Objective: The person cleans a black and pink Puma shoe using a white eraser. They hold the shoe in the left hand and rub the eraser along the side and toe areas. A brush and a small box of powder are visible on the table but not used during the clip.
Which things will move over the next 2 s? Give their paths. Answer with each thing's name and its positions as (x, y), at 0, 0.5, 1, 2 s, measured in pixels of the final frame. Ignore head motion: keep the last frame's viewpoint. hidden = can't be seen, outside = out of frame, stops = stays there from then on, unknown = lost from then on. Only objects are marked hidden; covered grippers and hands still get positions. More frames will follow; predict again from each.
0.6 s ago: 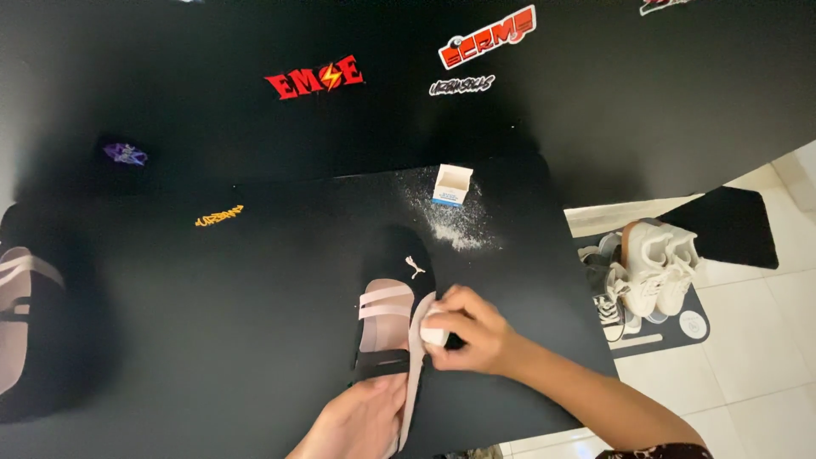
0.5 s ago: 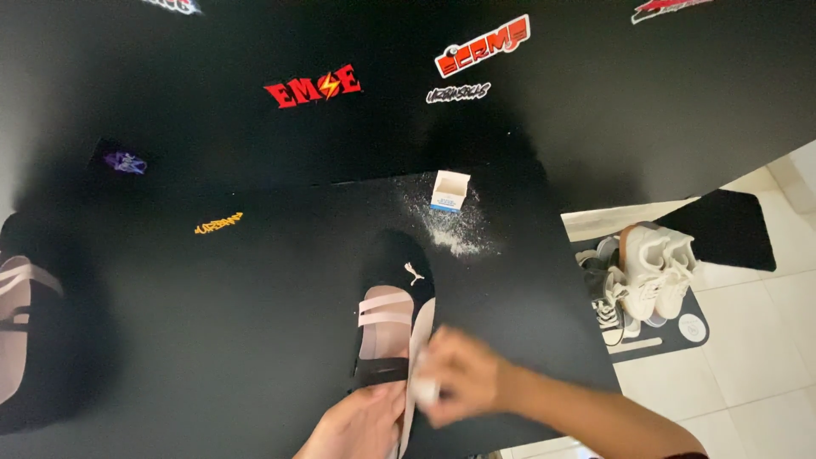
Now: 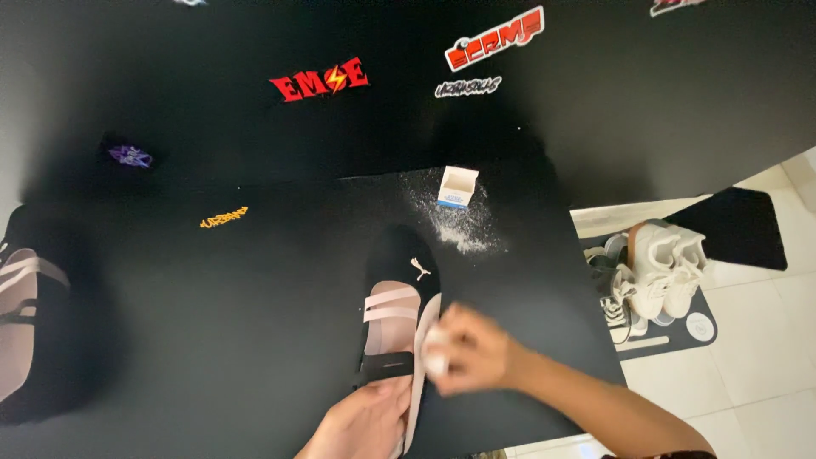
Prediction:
white eraser: (436, 354) (429, 384) (433, 364) (430, 367)

